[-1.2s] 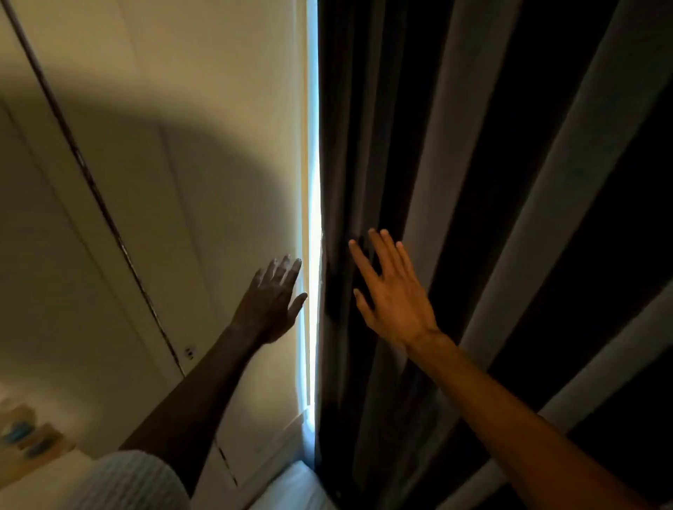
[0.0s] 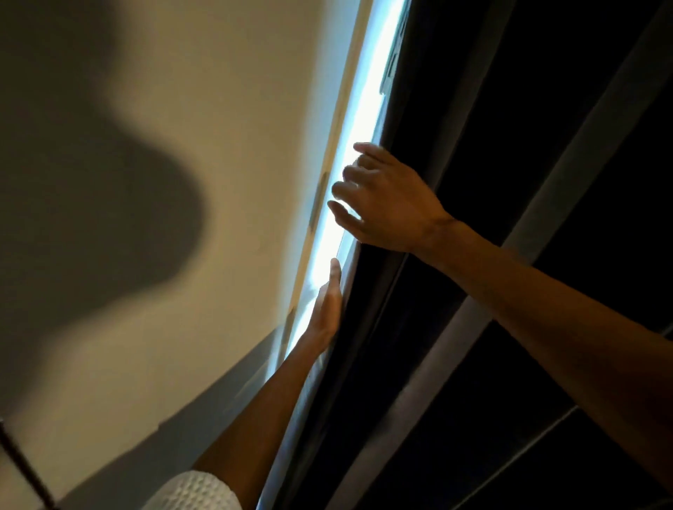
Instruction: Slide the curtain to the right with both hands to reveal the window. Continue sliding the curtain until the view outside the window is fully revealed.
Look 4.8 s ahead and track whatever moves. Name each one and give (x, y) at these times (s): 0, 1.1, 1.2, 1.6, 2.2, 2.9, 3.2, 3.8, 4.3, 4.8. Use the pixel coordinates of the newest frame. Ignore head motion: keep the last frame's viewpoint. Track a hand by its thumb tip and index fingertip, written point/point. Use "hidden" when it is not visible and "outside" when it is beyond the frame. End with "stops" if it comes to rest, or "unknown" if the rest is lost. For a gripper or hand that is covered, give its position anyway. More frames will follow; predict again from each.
dark gray curtain: (505, 242) (529, 331) (537, 344) (595, 374) outside outside outside hidden hidden hidden
left hand: (336, 257)/(341, 255) (348, 295)/(344, 338) (353, 300)/(353, 343) (375, 325)/(388, 363) (470, 391)/(439, 392) outside outside outside unknown
right hand: (336, 194)/(351, 192) (363, 259)/(382, 210) (366, 261)/(385, 211) (391, 279)/(404, 220) (524, 351)/(544, 278) outside outside unknown

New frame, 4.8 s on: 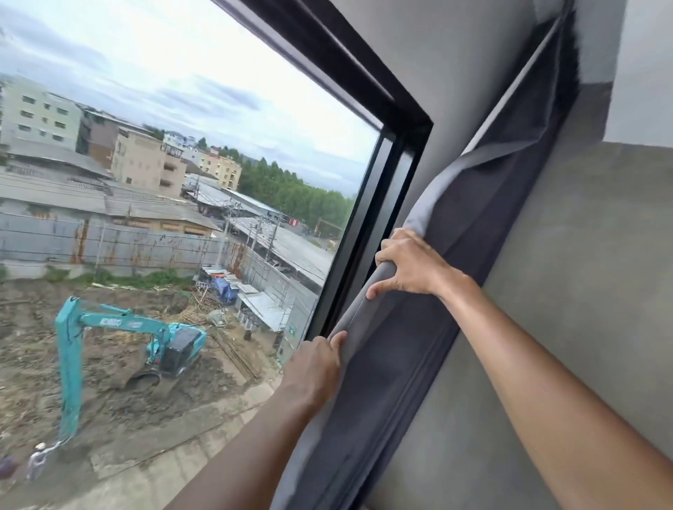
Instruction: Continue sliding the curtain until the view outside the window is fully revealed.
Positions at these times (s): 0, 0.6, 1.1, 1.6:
dark gray curtain: (442, 321) (404, 331) (400, 339) (398, 350)
left hand: (340, 328)/(326, 352) (314, 328)/(304, 347) (317, 345)/(306, 360) (311, 385)/(299, 385)
right hand: (363, 295)/(387, 275) (337, 299)/(358, 279) (340, 310)/(361, 290) (340, 325)/(364, 301)

